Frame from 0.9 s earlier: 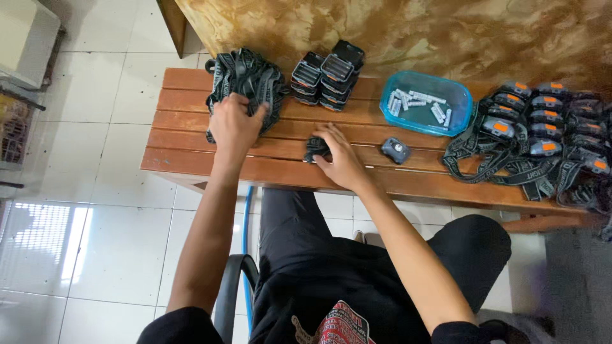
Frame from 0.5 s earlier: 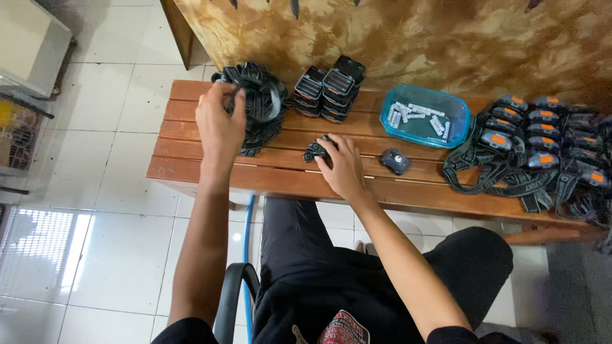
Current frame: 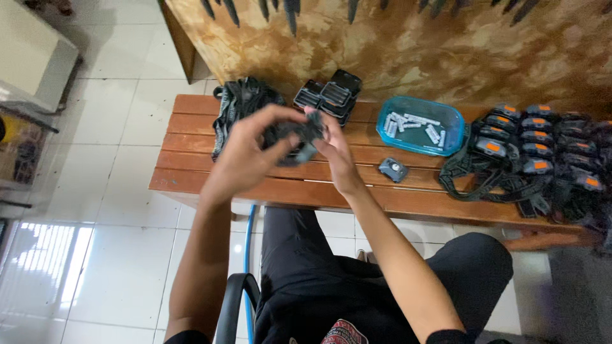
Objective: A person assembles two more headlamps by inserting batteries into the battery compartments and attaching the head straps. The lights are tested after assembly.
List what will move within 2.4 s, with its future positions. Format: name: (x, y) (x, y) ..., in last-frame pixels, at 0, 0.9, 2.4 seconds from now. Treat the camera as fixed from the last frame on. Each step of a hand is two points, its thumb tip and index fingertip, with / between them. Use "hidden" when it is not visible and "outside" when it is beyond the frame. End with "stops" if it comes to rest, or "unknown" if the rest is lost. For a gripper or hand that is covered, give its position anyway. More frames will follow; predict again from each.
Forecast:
black head strap with grey lettering: (295, 140) (399, 190) (417, 213)
left hand: (295, 140)/(305, 116) (376, 159)/(388, 183) (404, 216)/(405, 205)
right hand: (315, 139)/(312, 108) (434, 213)/(444, 171) (448, 213)/(438, 204)

